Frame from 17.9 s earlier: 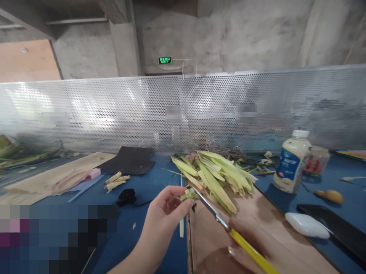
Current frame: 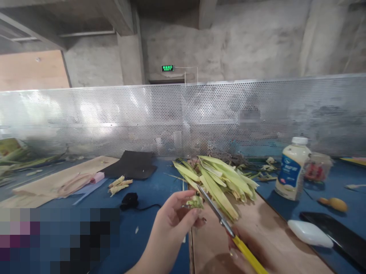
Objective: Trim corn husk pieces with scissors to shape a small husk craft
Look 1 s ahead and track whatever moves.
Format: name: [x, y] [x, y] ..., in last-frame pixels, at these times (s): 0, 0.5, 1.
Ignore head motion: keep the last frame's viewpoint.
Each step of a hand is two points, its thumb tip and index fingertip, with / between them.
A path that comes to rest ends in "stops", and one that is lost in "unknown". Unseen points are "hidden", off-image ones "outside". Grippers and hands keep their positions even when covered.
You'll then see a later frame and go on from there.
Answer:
small green corn husk craft: [196, 202] [195, 203] [199, 212]
left hand: [199, 207]/[195, 196] [196, 205]/[195, 199] [199, 213]/[200, 208]

